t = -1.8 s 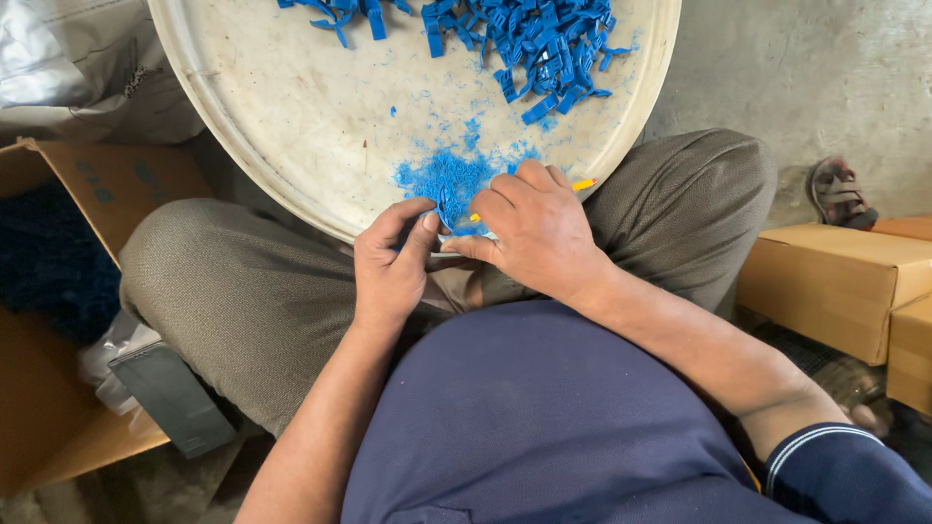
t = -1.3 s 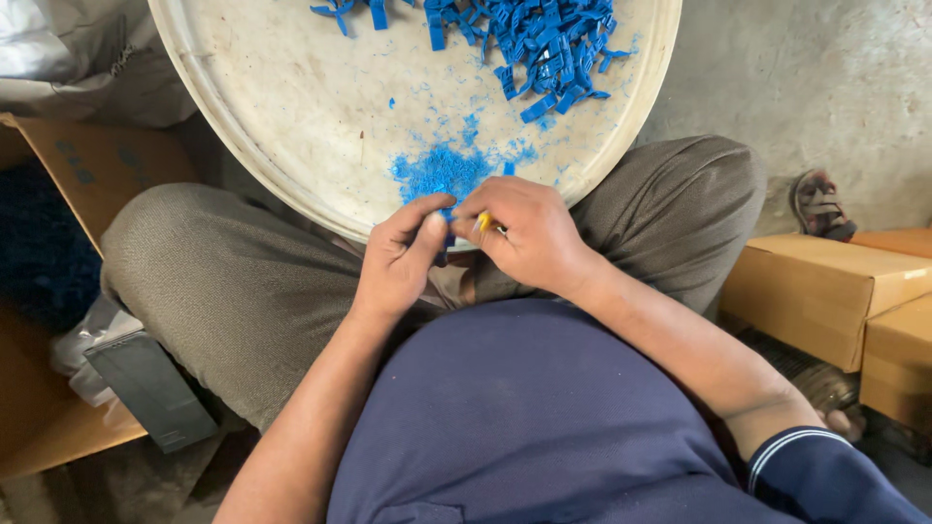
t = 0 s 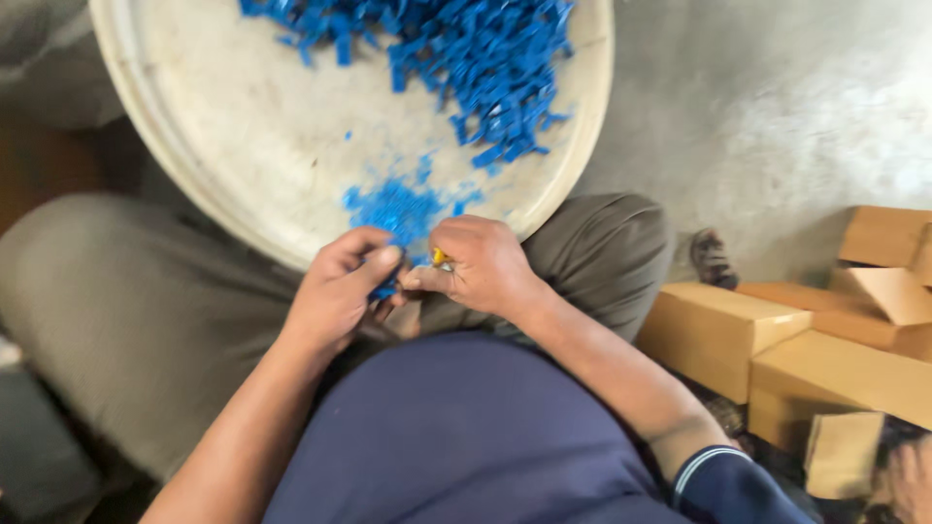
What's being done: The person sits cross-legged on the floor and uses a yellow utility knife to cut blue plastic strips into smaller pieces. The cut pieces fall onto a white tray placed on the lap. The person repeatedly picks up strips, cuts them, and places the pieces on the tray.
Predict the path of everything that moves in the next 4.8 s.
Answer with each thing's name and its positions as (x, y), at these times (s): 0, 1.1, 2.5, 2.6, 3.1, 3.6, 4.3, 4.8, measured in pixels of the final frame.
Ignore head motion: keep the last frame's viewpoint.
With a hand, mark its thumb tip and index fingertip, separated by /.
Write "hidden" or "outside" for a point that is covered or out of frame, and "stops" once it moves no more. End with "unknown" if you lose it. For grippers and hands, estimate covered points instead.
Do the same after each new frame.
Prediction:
yellow utility knife: (440, 258) (434, 241) (431, 258) (432, 261) (443, 250) (430, 242) (432, 260) (477, 239)
blue plastic clip: (390, 277) (403, 239) (418, 267) (419, 268) (408, 253) stops
left hand: (393, 250)/(401, 251) (394, 246)/(407, 240) (406, 263)/(415, 270) (407, 263)/(414, 270) (393, 251)/(406, 246) (396, 249)/(401, 244) (401, 252)/(404, 244) (396, 249)/(396, 237)
right hand: (410, 272)/(445, 250) (406, 262)/(418, 239) (398, 290)/(443, 264) (398, 291)/(445, 266) (414, 259)/(427, 252) (402, 284)/(425, 241) (396, 286)/(439, 265) (400, 278)/(432, 241)

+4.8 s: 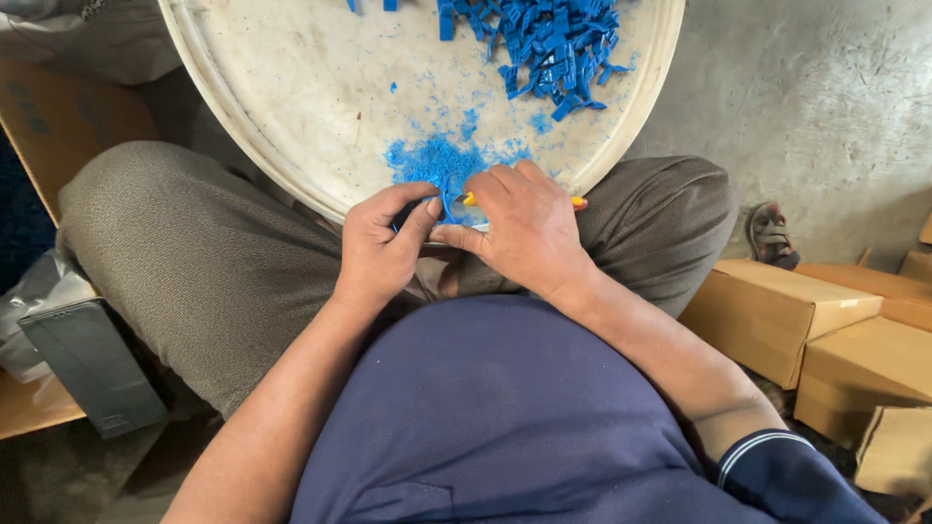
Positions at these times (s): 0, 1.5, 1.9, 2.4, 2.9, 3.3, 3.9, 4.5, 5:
yellow utility knife: (521, 201) (486, 218) (487, 200) (476, 216) (481, 228) (487, 229) (536, 98) (531, 198) (505, 218)
blue plastic clip: (444, 208) (449, 214) (459, 218) (463, 234) (465, 230) (458, 219) (430, 236) hidden hidden
blue plastic clip: hidden hidden hidden hidden hidden hidden (519, 100) (481, 212) (488, 226)
left hand: (434, 206)/(435, 194) (442, 210)/(449, 201) (450, 221)/(462, 219) (456, 233)/(464, 243) (455, 229)/(462, 243) (449, 219)/(454, 222) (439, 208)/(440, 192) (470, 215)/(475, 214) (472, 225)/(482, 231)
right hand: (437, 238)/(473, 200) (449, 221)/(464, 206) (451, 242)/(473, 203) (446, 261)/(487, 224) (446, 255)/(492, 230) (448, 246)/(491, 228) (526, 104)/(526, 90) (492, 228)/(497, 194) (472, 257)/(512, 219)

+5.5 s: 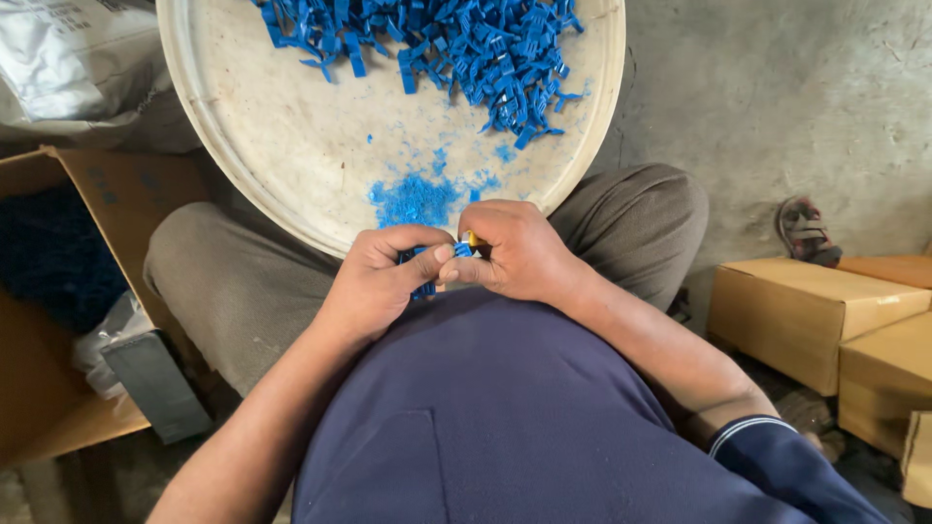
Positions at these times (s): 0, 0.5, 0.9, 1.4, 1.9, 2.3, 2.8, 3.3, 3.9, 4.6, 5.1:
yellow utility knife: (472, 239) (472, 240) (476, 250) (508, 217) (493, 222) (467, 237) (469, 248) (481, 229) (525, 221) stops
blue plastic clip: (462, 250) (463, 250) (463, 250) (451, 235) stops
left hand: (447, 254)/(458, 255) (447, 253)/(459, 253) (447, 249)/(459, 249) (426, 237)/(442, 221) (435, 245)/(442, 233) (440, 247)/(443, 236) (440, 247)/(441, 235) (436, 242)/(434, 228) (438, 245)/(437, 234) stops
right hand: (442, 281)/(482, 245) (438, 283)/(479, 246) (439, 279)/(485, 251) (471, 226)/(473, 221) (461, 245)/(465, 220) (437, 284)/(472, 239) (434, 283)/(482, 251) (441, 274)/(472, 229) (445, 268)/(476, 236) stops

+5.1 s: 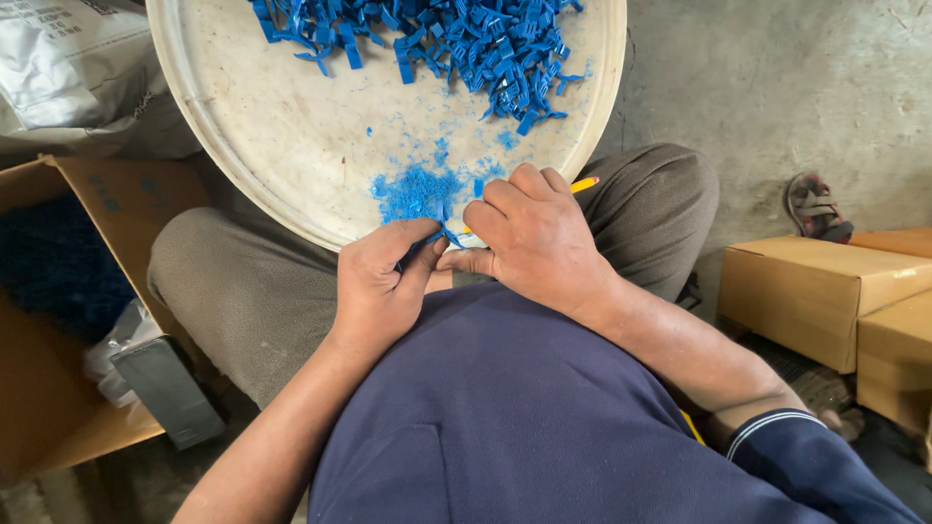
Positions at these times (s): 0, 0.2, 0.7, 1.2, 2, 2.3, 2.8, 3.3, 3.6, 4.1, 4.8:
yellow utility knife: (530, 208) (532, 207) (537, 210) (486, 273) (478, 247) (477, 251) (478, 249) (481, 253) (481, 253) (484, 257) (537, 209)
blue plastic clip: (447, 234) (447, 234) (443, 234) (442, 242) (470, 260) (472, 264) (473, 262) (473, 265) (471, 260) (472, 261) (281, 230)
left hand: (439, 243)/(438, 232) (440, 242)/(437, 230) (436, 243)/(434, 230) (439, 248)/(447, 239) (457, 263)/(467, 257) (460, 269)/(468, 267) (462, 265)/(474, 269) (463, 266)/(473, 272) (461, 262)/(471, 269) (463, 262)/(472, 270) (289, 220)/(286, 212)
right hand: (449, 264)/(483, 228) (453, 264)/(485, 230) (455, 265)/(491, 239) (455, 273)/(448, 252) (447, 294)/(483, 249) (447, 300)/(491, 256) (446, 297)/(488, 255) (448, 296)/(493, 259) (444, 292)/(491, 256) (448, 292)/(498, 260) (510, 215)/(519, 221)

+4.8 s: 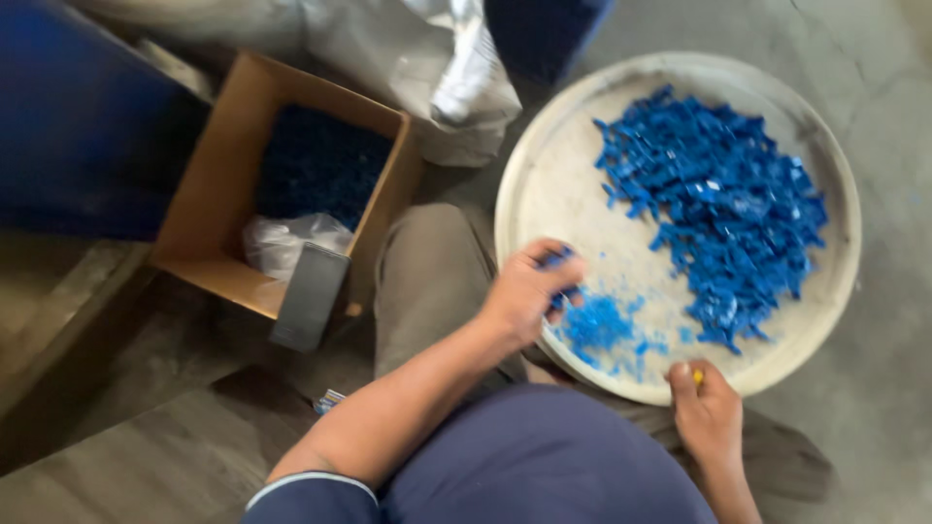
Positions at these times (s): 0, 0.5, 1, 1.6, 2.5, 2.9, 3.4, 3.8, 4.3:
yellow utility knife: (698, 377) (639, 350) (770, 331) (702, 353) (678, 358) (678, 359) (674, 363) (674, 365) (687, 356)
blue plastic clip: hidden hidden hidden (670, 325) (655, 360) (658, 362) (660, 363) (659, 355) (652, 335)
left hand: (572, 261)/(567, 254) (370, 86)/(377, 80) (602, 349)/(599, 343) (630, 320)/(635, 318) (648, 354)/(654, 366) (650, 355)/(659, 367) (653, 354)/(661, 368) (650, 345)/(657, 357) (655, 344)/(658, 333)
right hand: (674, 365)/(671, 374) (623, 349)/(633, 350) (737, 326)/(769, 317) (675, 343)/(689, 335) (647, 373)/(674, 366) (648, 370)/(676, 370) (641, 370)/(676, 373) (643, 359)/(678, 373) (664, 354)/(655, 359)

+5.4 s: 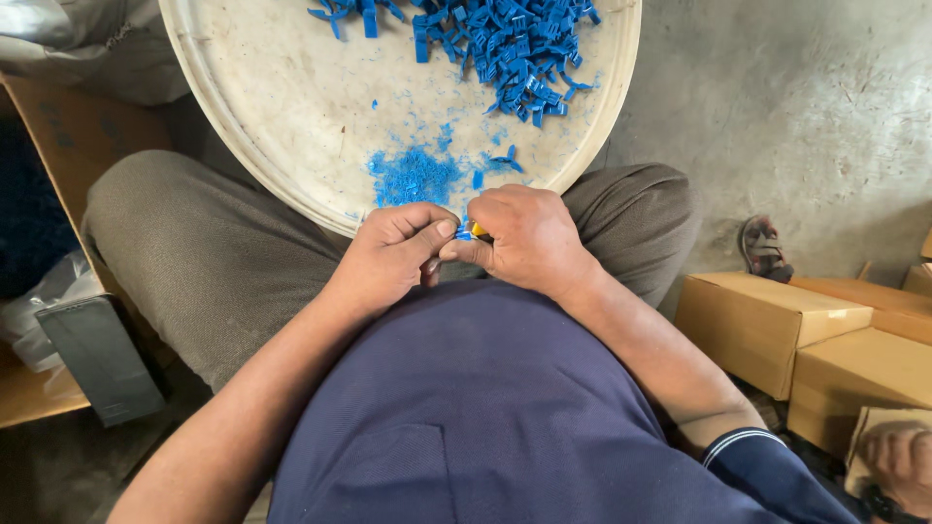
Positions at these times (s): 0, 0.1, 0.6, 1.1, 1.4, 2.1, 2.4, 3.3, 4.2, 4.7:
yellow utility knife: (479, 230) (481, 234) (476, 226) (475, 216) (472, 195) (470, 178) (481, 176) (448, 191) (499, 180) (502, 189)
blue plastic clip: (465, 230) (463, 226) (459, 231) (447, 207) (433, 201) (429, 192) (430, 182) (434, 192) stops
left hand: (448, 225)/(461, 234) (448, 224)/(461, 235) (444, 222)/(462, 232) (431, 200)/(446, 207) (424, 188)/(437, 200) (421, 184)/(433, 193) (412, 183)/(431, 176) (421, 193)/(428, 183) stops
right hand: (442, 255)/(492, 233) (442, 254)/(492, 234) (438, 254)/(487, 231) (437, 223)/(474, 214) (447, 204)/(438, 175) (442, 187)/(433, 168) (447, 187)/(445, 175) (408, 222)/(451, 189) (413, 215)/(447, 175) (420, 221)/(452, 195)

